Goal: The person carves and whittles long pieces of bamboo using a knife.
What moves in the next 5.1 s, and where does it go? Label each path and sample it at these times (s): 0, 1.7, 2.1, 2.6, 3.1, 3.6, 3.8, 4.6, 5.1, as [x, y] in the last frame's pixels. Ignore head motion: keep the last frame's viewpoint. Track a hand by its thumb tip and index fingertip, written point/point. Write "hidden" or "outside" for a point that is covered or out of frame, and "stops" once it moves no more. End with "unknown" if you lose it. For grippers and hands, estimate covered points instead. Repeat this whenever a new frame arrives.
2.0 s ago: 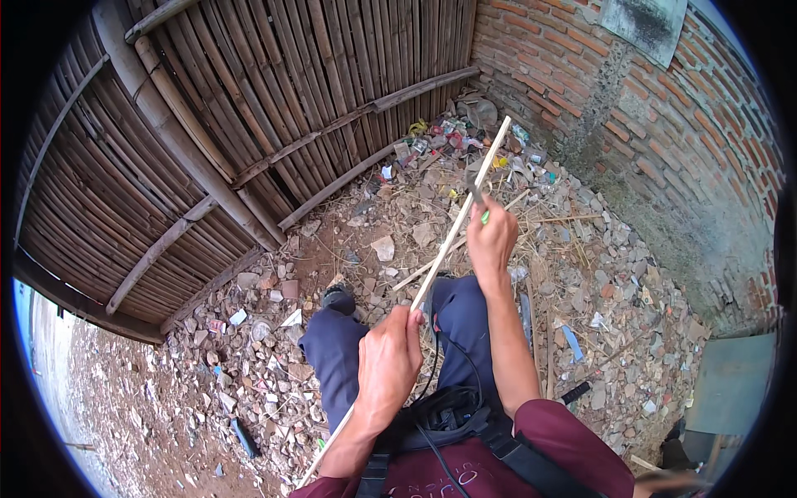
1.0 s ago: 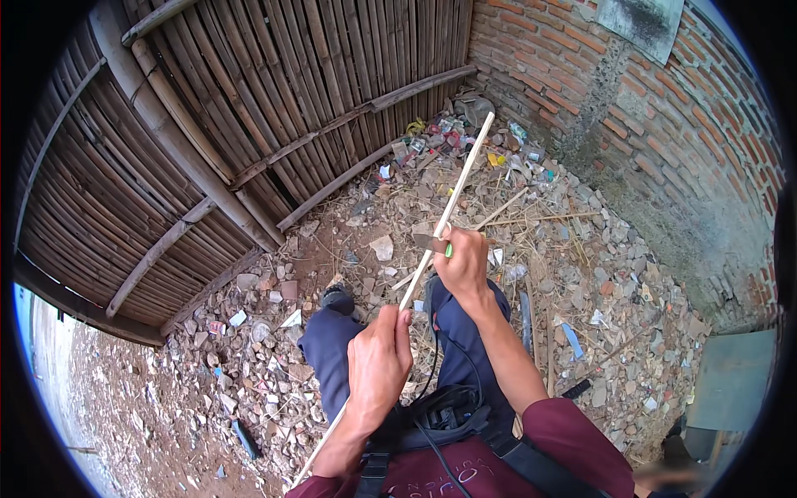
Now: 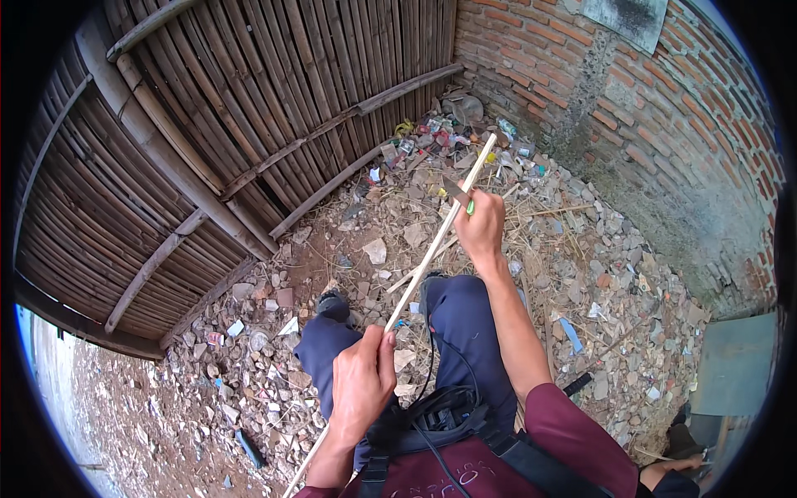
long pale bamboo strip: [398, 310] [389, 300] [387, 291] [395, 293] [408, 298] [401, 301] [404, 297] [403, 312] [401, 305]
knife with green handle: [463, 200] [500, 207] [406, 284] [409, 279] [436, 238] [428, 252] [421, 263] [442, 210] [452, 214]
left hand: [388, 335]/[383, 347] [372, 333]/[380, 351] [378, 323]/[386, 346] [390, 315]/[393, 331] [399, 327]/[400, 345] [393, 331]/[402, 333] [395, 329]/[399, 331] [394, 348]/[389, 359] [396, 339]/[393, 337]
right hand: [461, 194]/[455, 194] [472, 210]/[448, 209] [416, 275]/[414, 273] [415, 270]/[415, 266] [437, 232]/[437, 233] [431, 244]/[433, 244] [428, 249]/[429, 250] [443, 202]/[437, 195] [442, 208]/[436, 225]

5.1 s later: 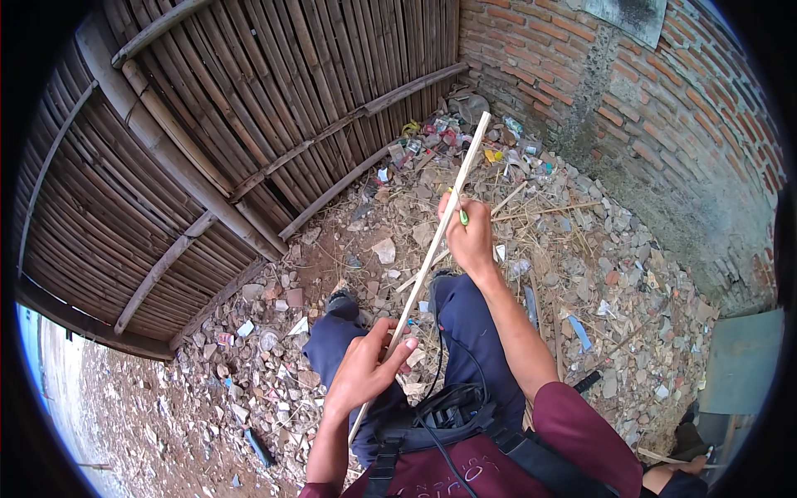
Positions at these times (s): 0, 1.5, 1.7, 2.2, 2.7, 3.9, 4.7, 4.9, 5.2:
long pale bamboo strip: [411, 303] [420, 279] [423, 283] [414, 285] [406, 292] [384, 285] [365, 259] [377, 267] [391, 274]
knife with green handle: [461, 212] [444, 241] [447, 241] [433, 234] [469, 227] [506, 244] [534, 279] [527, 261] [519, 258]
left hand: [406, 336]/[403, 335] [420, 287]/[423, 292] [424, 292]/[425, 299] [418, 298]/[416, 306] [409, 302]/[413, 312] [383, 292]/[380, 289] [367, 263]/[380, 264] [375, 268]/[399, 278] [386, 283]/[416, 293]
right hand: [450, 206]/[445, 223] [444, 239]/[445, 235] [446, 235]/[446, 231] [445, 215]/[444, 218] [469, 216]/[463, 218] [491, 250]/[497, 228] [528, 280]/[535, 272] [528, 272]/[530, 265] [521, 264]/[522, 257]

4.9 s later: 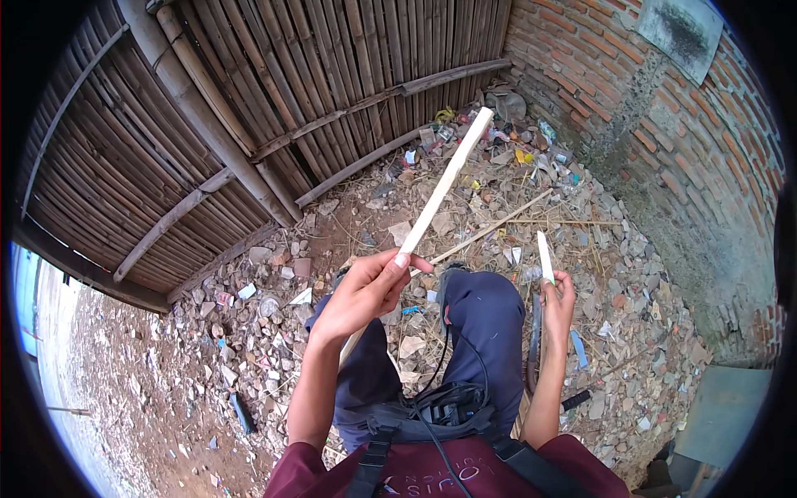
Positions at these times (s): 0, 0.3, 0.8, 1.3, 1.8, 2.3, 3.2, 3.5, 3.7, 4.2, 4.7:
long pale bamboo strip: [405, 253] [420, 262] [432, 271] [431, 277] [440, 281] [445, 311] [435, 325] [434, 318] [440, 320] stops
knife with green handle: [547, 269] [542, 265] [532, 264] [514, 291] [499, 287] [472, 300] [588, 219] [486, 293] [479, 298] [476, 304] [478, 293]
left hand: [404, 253]/[426, 267] [415, 271]/[443, 286] [421, 274]/[422, 307] [412, 271]/[401, 317] [427, 288]/[424, 322] [438, 321]/[430, 347] [429, 335]/[420, 360] [428, 326]/[420, 352] [428, 328]/[418, 357] [429, 335]/[418, 369] [424, 332]/[416, 366]
right hand: [547, 280]/[549, 274] [543, 272]/[545, 265] [537, 282]/[537, 272] [515, 306]/[521, 289] [498, 306]/[510, 299] [481, 318]/[485, 307] [573, 242]/[581, 242] [498, 306]/[502, 301] [490, 313]/[494, 308] [488, 318]/[491, 313] [490, 312]/[492, 304]

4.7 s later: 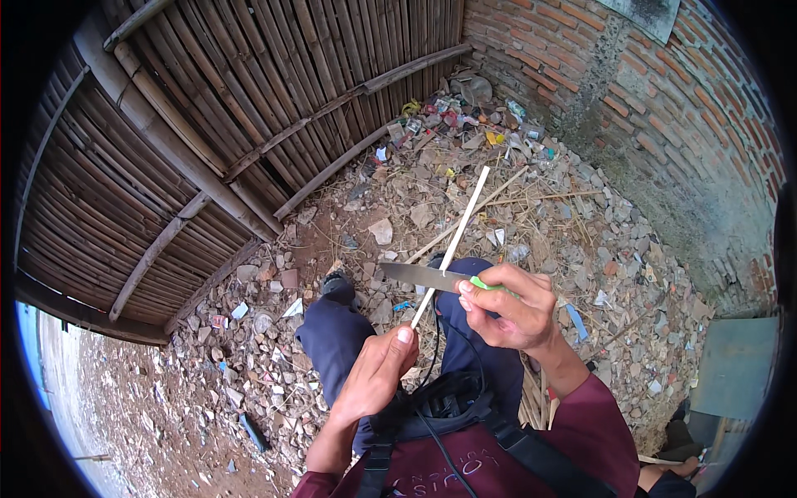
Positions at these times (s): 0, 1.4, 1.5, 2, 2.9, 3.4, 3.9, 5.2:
knife with green handle: [451, 281] [453, 282] [453, 282] [474, 231] [445, 272] [447, 272] [451, 265] [423, 293]
left hand: [404, 327]/[403, 362] [405, 329]/[402, 359] [406, 330]/[403, 360] [401, 332]/[398, 360] [404, 322]/[392, 342] [406, 326]/[396, 346] [402, 321]/[394, 344] [404, 325]/[397, 340]
right hand: [467, 298]/[466, 290] [468, 296]/[467, 290] [468, 296]/[468, 291] [492, 253]/[491, 247] [460, 290]/[457, 283] [462, 290]/[459, 281] [464, 278]/[462, 273] [442, 309]/[437, 304]

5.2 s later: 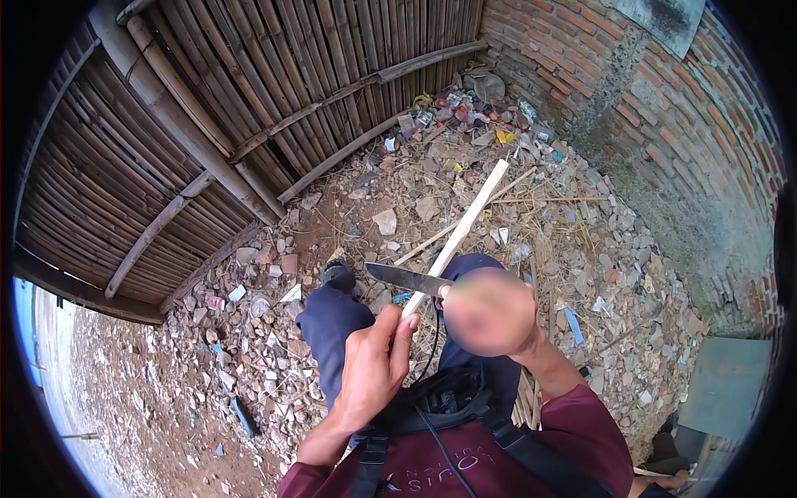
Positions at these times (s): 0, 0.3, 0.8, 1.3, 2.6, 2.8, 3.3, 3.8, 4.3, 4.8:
long pale bamboo strip: [412, 306] [413, 309] [411, 308] [407, 310] [409, 323] [415, 321] [417, 324] [412, 326] [408, 331] [402, 326]
knife with green handle: [433, 286] [439, 285] [438, 275] [453, 260] [462, 267] [464, 266] [459, 277] [454, 290] [448, 287] [444, 280]
left hand: [412, 318]/[403, 332] [415, 321]/[403, 336] [412, 320]/[403, 333] [404, 320]/[397, 336] [407, 334]/[390, 364] [405, 328]/[394, 367] [410, 333]/[399, 364] [413, 336]/[407, 353] [409, 339]/[403, 359] [402, 335]/[397, 354]
right hand: [451, 304]/[447, 298] [455, 302]/[453, 296] [460, 293]/[455, 284] [472, 270]/[471, 266] [477, 284]/[480, 278] [475, 286]/[476, 277] [476, 295]/[475, 287] [471, 303]/[471, 298] [466, 301]/[464, 294] [460, 296]/[454, 285]

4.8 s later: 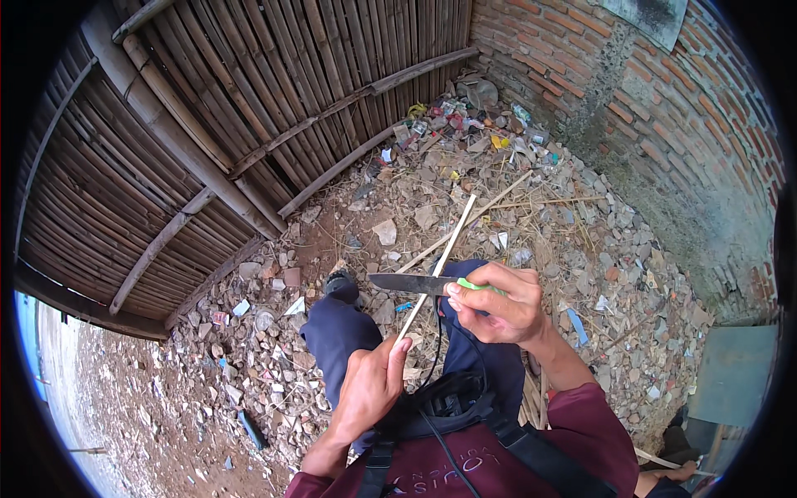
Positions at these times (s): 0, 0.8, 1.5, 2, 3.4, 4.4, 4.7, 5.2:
long pale bamboo strip: [403, 332] [390, 341] [399, 341] [394, 343] [387, 343] [376, 322] [386, 319] [391, 316]
knife with green handle: [441, 285] [474, 254] [438, 287] [437, 287] [430, 276] [501, 215] [502, 213] [512, 207]
left hand: [403, 341]/[399, 360] [392, 350]/[390, 366] [400, 349]/[395, 368] [393, 351]/[389, 368] [388, 353]/[386, 366] [362, 326]/[371, 357] [375, 320]/[373, 356] [387, 317]/[381, 336]
right hand: [457, 300]/[451, 290] [490, 267]/[490, 261] [455, 301]/[452, 294] [454, 292]/[453, 288] [450, 289]/[445, 283] [500, 231]/[499, 211] [483, 236]/[468, 218] [488, 230]/[472, 217]

